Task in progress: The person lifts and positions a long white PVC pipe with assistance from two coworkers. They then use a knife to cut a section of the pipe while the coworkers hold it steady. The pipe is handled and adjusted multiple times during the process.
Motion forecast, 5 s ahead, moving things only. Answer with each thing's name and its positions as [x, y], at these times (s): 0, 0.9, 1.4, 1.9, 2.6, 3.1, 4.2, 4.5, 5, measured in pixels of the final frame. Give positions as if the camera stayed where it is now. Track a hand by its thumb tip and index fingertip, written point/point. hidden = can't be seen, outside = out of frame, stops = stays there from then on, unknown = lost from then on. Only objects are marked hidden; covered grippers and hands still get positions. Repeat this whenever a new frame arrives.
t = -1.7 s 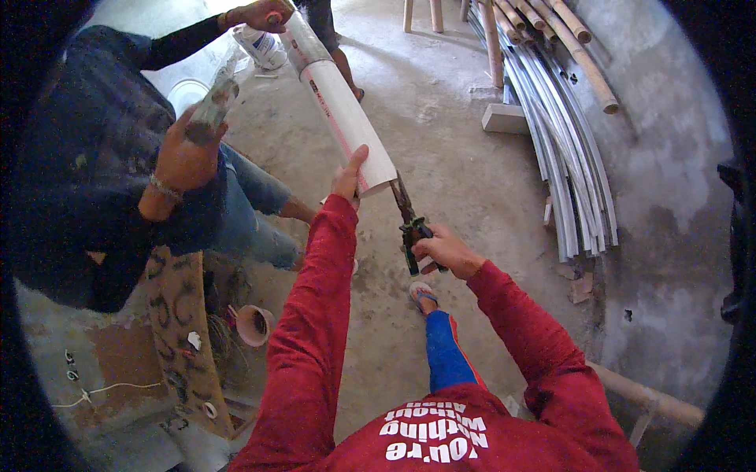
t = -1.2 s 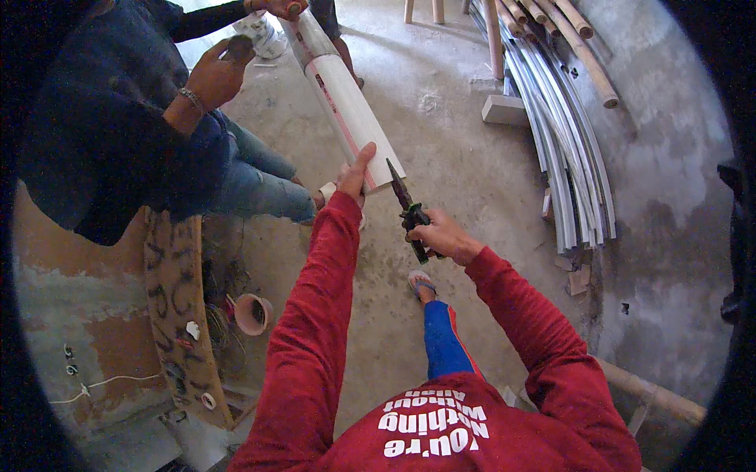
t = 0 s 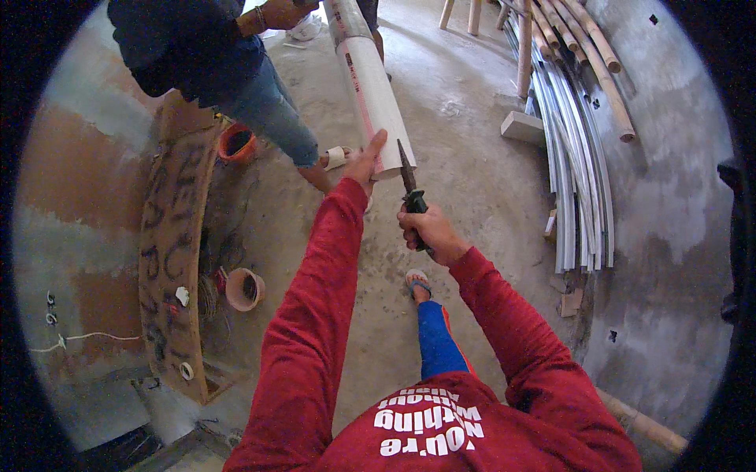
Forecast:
long white PVC pipe: [363, 66] [350, 54] [347, 64] [352, 88] [356, 91] [359, 91] [358, 108] [355, 104] [354, 99]
black and green handled snips: [412, 195] [397, 192] [398, 193] [397, 203] [396, 201] [393, 198] [394, 216] [393, 213] [390, 208]
left hand: [378, 137]/[382, 144] [418, 204]/[410, 204] [419, 202]/[413, 204] [417, 222]/[414, 213] [415, 214]/[410, 210] [410, 218]/[411, 210] [413, 228]/[409, 226] [411, 219]/[405, 220] [411, 228]/[402, 218]
right hand: [399, 219]/[402, 216] [390, 222]/[386, 220] [389, 225]/[385, 224] [390, 238]/[385, 234] [392, 236]/[386, 234] [392, 235]/[382, 235] [391, 252]/[385, 247] [391, 253]/[384, 249] [385, 242]/[380, 238]

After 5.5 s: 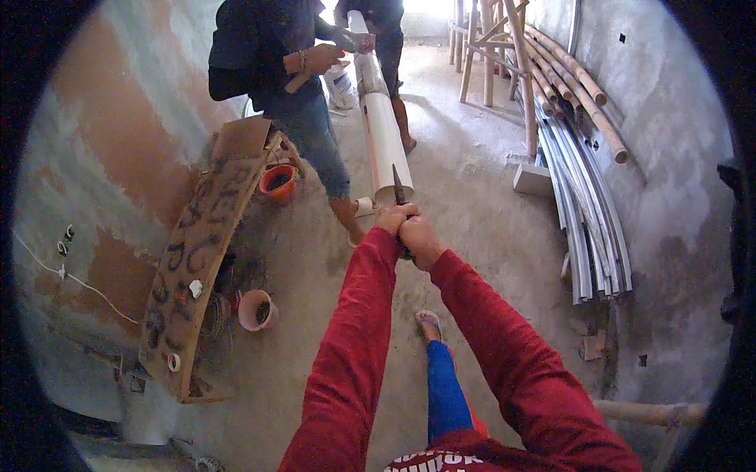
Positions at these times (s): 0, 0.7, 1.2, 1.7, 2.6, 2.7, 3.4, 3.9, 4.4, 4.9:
right hand: [395, 220]/[390, 221] [393, 232]/[391, 227] [394, 226]/[392, 223] [396, 229]/[392, 226] [395, 239]/[392, 235] [395, 235]/[391, 231] stops

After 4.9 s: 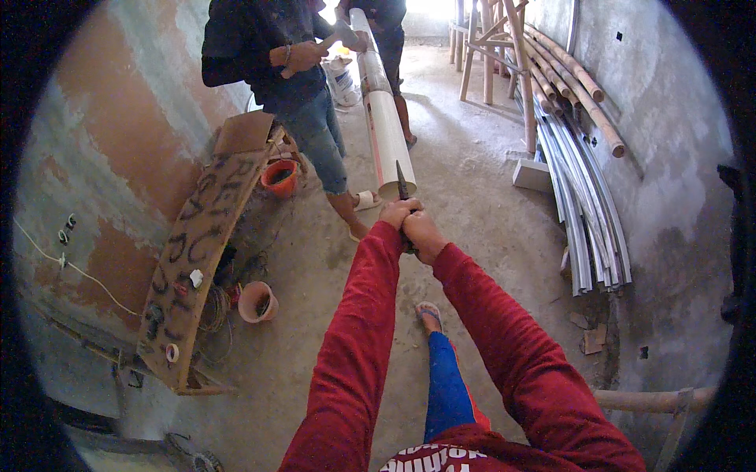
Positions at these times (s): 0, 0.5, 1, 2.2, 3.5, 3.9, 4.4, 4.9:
long white PVC pipe: [380, 103] [378, 105] [376, 99] [379, 105] [426, 97] [429, 92] [442, 85] [435, 112]
black and green handled snips: [403, 194] [402, 196] [402, 192] [410, 232] [475, 240] [532, 241] [559, 216] [521, 190]
left hand: [418, 206]/[416, 208] [417, 212]/[415, 210] [417, 214]/[420, 209] [422, 242]/[417, 246] [453, 161]/[437, 174] [453, 156]/[431, 163] [470, 145]/[451, 154] [455, 184]/[433, 190]
right hand: [399, 218]/[393, 217] [396, 219]/[392, 220] [399, 217]/[395, 216] [399, 253]/[403, 251] [472, 269]/[465, 257] [549, 258]/[530, 254] [545, 211]/[546, 218] [507, 188]/[516, 192]

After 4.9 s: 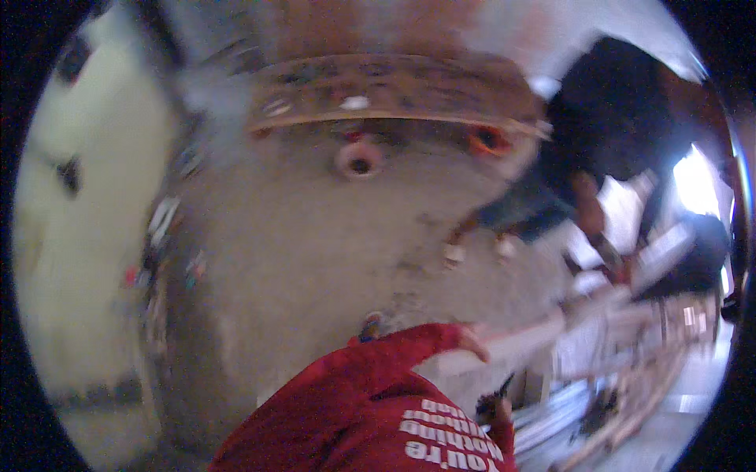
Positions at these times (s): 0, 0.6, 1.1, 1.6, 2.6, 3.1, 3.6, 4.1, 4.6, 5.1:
long white PVC pipe: [550, 326] [550, 312] [546, 303] [555, 324] [589, 326] [591, 326] [591, 313] [587, 303] [588, 306] [586, 313]
black and green handled snips: [494, 401] [531, 367] [516, 385] [420, 417] [470, 393] [478, 406] [471, 387] [463, 387] [460, 390] [458, 391]
left hand: [483, 362]/[485, 333] [464, 364]/[474, 333] [456, 354]/[466, 335] [481, 356]/[485, 343] [543, 341]/[537, 336] [547, 336]/[541, 333] [561, 337]/[550, 317] [553, 326]/[544, 306] [552, 328]/[543, 307] [553, 337]/[545, 313]
right hand: [495, 390]/[493, 397] [519, 370]/[522, 365] [503, 390]/[507, 380] [402, 421]/[410, 408] [449, 399]/[461, 382] [463, 404]/[463, 400] [451, 384]/[456, 380] [443, 382]/[447, 379] [439, 386]/[446, 382] [438, 387]/[444, 384]

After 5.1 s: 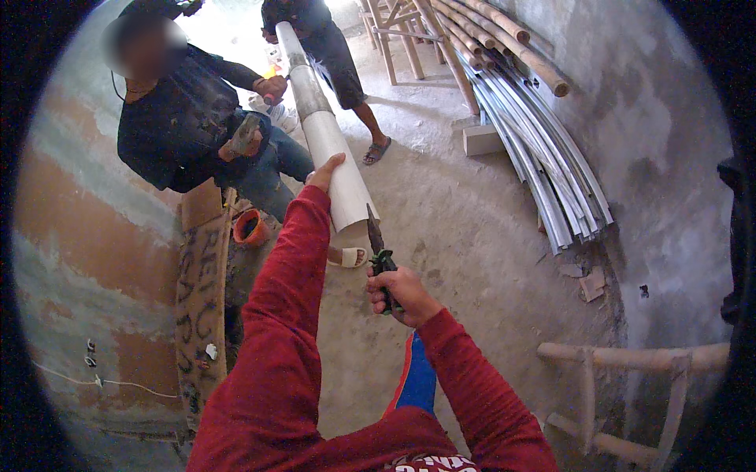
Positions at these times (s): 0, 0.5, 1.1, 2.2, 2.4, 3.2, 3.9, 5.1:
long white PVC pipe: [321, 125] [323, 124] [315, 132] [322, 130] [320, 134] [315, 129] [316, 132] [324, 141]
black and green handled snips: [380, 257] [385, 259] [377, 275] [387, 273] [381, 277] [378, 249] [375, 255] [392, 282]
left hand: [344, 155]/[337, 167] [344, 158]/[342, 170] [337, 168]/[334, 178] [342, 165]/[343, 174] [339, 167]/[341, 178] [333, 160]/[340, 166] [331, 154]/[335, 164] [347, 172]/[343, 182]
right hand: [371, 282]/[372, 275] [373, 286]/[374, 279] [366, 302]/[367, 296] [376, 300]/[376, 292] [373, 302]/[375, 296] [377, 272]/[370, 269] [366, 281]/[365, 274] [387, 306]/[385, 299]

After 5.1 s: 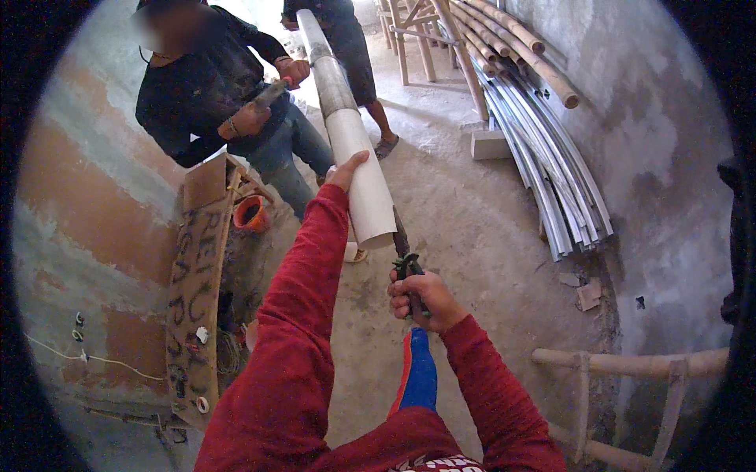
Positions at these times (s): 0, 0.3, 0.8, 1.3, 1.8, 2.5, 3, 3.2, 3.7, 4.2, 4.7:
black and green handled snips: [405, 260] [404, 260] [406, 257] [403, 258] [403, 265] [400, 262] [402, 274] [403, 275] [412, 279] [407, 287] [407, 285]
left hand: [364, 155]/[357, 166] [364, 154]/[355, 165] [362, 153]/[352, 162] [363, 154]/[353, 163] [359, 156]/[351, 165] [342, 156]/[357, 161] [341, 163]/[358, 165] [342, 165]/[358, 163] [348, 169]/[364, 171] stops
right hand: [398, 283]/[396, 277] [397, 285]/[395, 279] [396, 280]/[395, 278] [396, 285]/[393, 278] [395, 291]/[393, 283] [393, 287]/[391, 281] [395, 300]/[392, 291] [398, 299]/[394, 291] [403, 304]/[399, 297] [401, 312]/[397, 303] [402, 312]/[398, 303]

